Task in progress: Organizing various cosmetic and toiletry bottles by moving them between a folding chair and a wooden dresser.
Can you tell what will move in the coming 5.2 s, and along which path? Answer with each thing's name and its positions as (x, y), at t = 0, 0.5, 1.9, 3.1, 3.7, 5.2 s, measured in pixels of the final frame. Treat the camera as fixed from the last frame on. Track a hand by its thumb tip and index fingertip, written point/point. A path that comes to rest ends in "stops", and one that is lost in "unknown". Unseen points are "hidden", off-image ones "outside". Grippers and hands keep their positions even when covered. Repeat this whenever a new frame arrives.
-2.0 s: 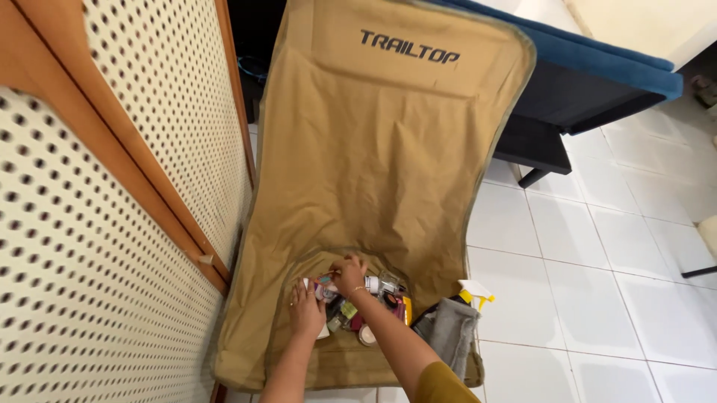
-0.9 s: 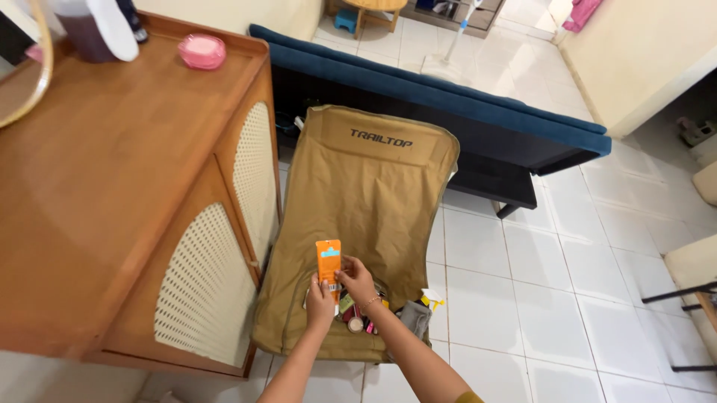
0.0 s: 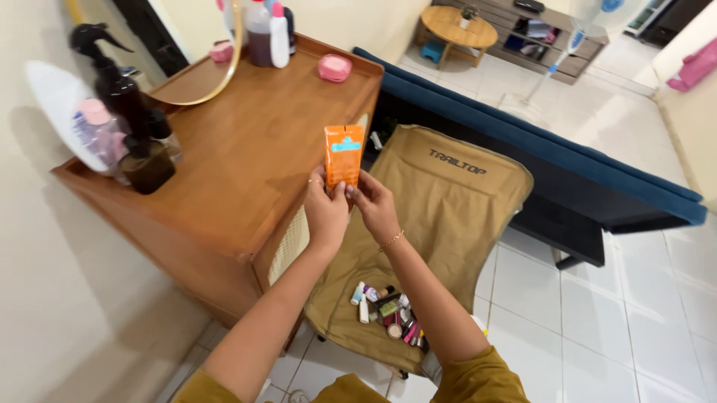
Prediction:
orange tube: (343, 159) (247, 144) (153, 107) (150, 109) (152, 110) (137, 107)
left hand: (340, 182)/(328, 165) (247, 165)/(235, 150) (171, 174)/(158, 149) (175, 179)/(157, 156) (175, 181)/(158, 157) (189, 170)/(159, 139)
right hand: (348, 185)/(349, 169) (264, 181)/(258, 151) (180, 141)/(166, 117) (178, 153)/(164, 119) (175, 158)/(163, 120) (214, 154)/(208, 106)

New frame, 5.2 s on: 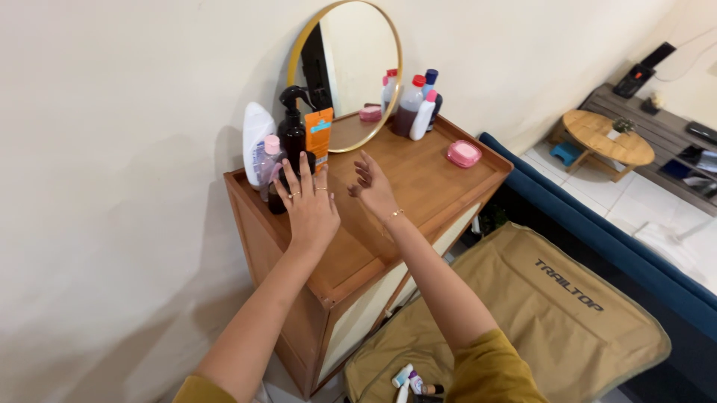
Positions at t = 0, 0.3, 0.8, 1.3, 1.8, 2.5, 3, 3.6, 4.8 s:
white bottle with purple cap: (416, 382) (416, 382) (416, 382) (416, 382) (416, 382) (416, 382) (416, 382) (416, 382) (417, 398)
left hand: (332, 197)/(323, 167) (379, 225)/(367, 191) (450, 310)/(455, 276) (447, 365)/(453, 336) outside/(435, 388) outside outside outside (407, 396)/(414, 384)
right hand: (350, 189)/(362, 151) (380, 215)/(397, 182) (457, 292)/(480, 272) (488, 386)/(511, 370) outside outside outside outside outside

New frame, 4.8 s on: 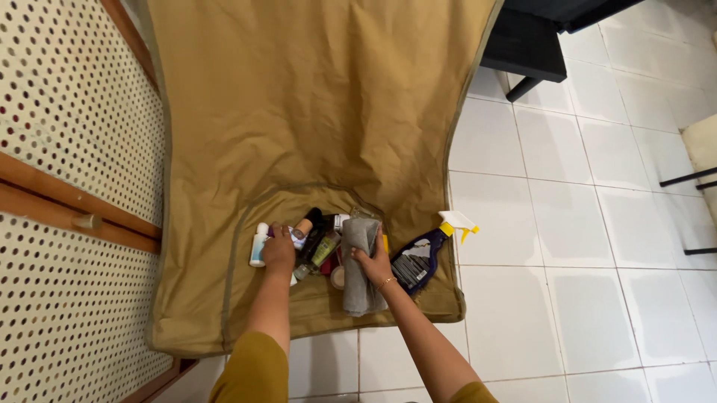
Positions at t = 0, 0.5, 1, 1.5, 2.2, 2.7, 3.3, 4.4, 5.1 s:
gray cloth: (358, 266) (346, 258) (350, 249) (234, 201) hidden hidden hidden hidden hidden
white bottle with purple cap: (294, 237) (292, 242) (284, 229) (275, 224) (222, 197) (164, 129) (11, 130) outside hidden
left hand: (285, 243)/(282, 225) (282, 245)/(278, 237) (291, 237)/(279, 223) (265, 237)/(255, 226) (82, 150)/(18, 32) (104, 113)/(130, 53) unknown
right hand: (353, 250)/(380, 220) (340, 245)/(368, 214) (345, 232)/(378, 196) (272, 248)/(243, 187) (201, 364)/(235, 83) unknown

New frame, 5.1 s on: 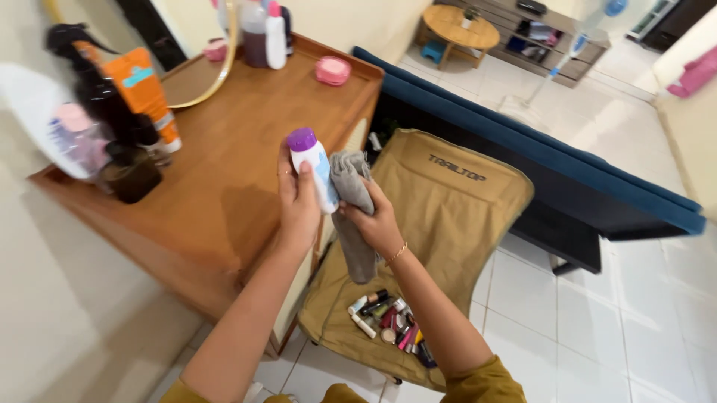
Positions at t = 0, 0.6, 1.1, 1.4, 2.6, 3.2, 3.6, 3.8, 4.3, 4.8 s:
gray cloth: (354, 213) (309, 191) (280, 215) (306, 206) stops
white bottle with purple cap: (314, 170) (229, 163) (214, 129) (256, 115) (312, 59) (309, 56) (307, 54) (307, 55) (307, 54) (318, 66)
left hand: (308, 165)/(289, 140) (240, 155)/(219, 136) (224, 122)/(194, 99) (264, 112)/(242, 92) (310, 104)/(294, 79) (310, 99)/(293, 73) stops
right hand: (342, 206)/(348, 178) (297, 161)/(298, 152) (234, 197)/(238, 153) (266, 158)/(270, 119) (307, 76)/(320, 59) (304, 76)/(317, 58) (302, 75)/(316, 57) (302, 78)/(316, 56) (305, 79)/(322, 54) (325, 134)/(328, 114)

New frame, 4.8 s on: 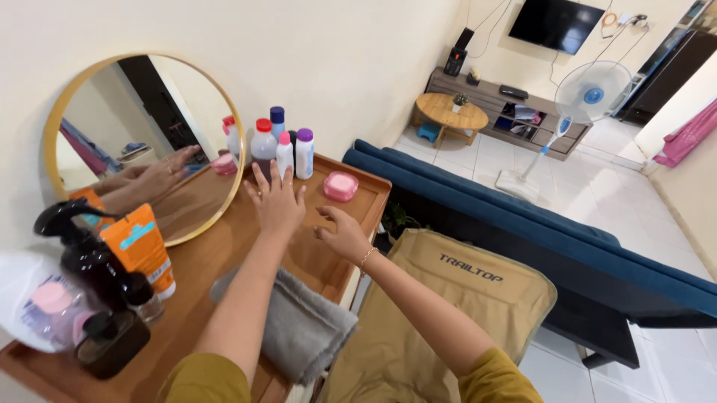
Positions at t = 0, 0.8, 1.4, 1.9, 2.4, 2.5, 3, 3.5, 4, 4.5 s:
gray cloth: (294, 321) (287, 300) (344, 293) (451, 384) outside outside outside outside outside outside
left hand: (303, 188)/(287, 166) (258, 287)/(246, 264) (310, 335)/(295, 297) (391, 379)/(391, 350) outside/(412, 398) outside outside outside outside outside/(423, 402)
right hand: (315, 228)/(320, 207) (260, 340)/(284, 274) (348, 302)/(350, 265) (460, 389)/(465, 357) outside outside outside outside outside outside/(455, 388)

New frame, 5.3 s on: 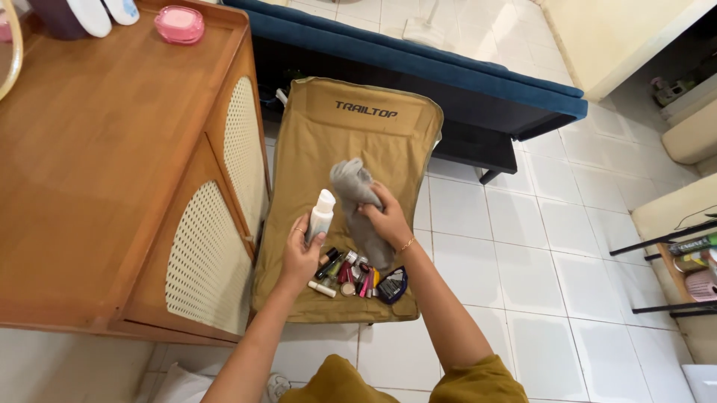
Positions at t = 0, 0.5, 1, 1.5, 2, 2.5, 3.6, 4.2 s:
gray cloth: (360, 208) (331, 192) (331, 190) (318, 175) (310, 199) (307, 199) (287, 199) (283, 196)
small white bottle with light blue label: (320, 219) (301, 209) (282, 202) (270, 194) (287, 201) (287, 196) (262, 187) (250, 183)
left hand: (321, 233)/(312, 213) (309, 221)/(293, 200) (289, 218)/(273, 197) (274, 208)/(258, 188) (284, 211)/(282, 193) (291, 207)/(279, 192) (256, 193)/(265, 182) (256, 195)/(255, 176)
right hand: (360, 210)/(358, 189) (340, 206)/(338, 178) (346, 206)/(331, 191) (337, 197)/(316, 177) (306, 191)/(307, 168) (305, 191)/(306, 178) (300, 210)/(287, 181) (293, 209)/(284, 175)

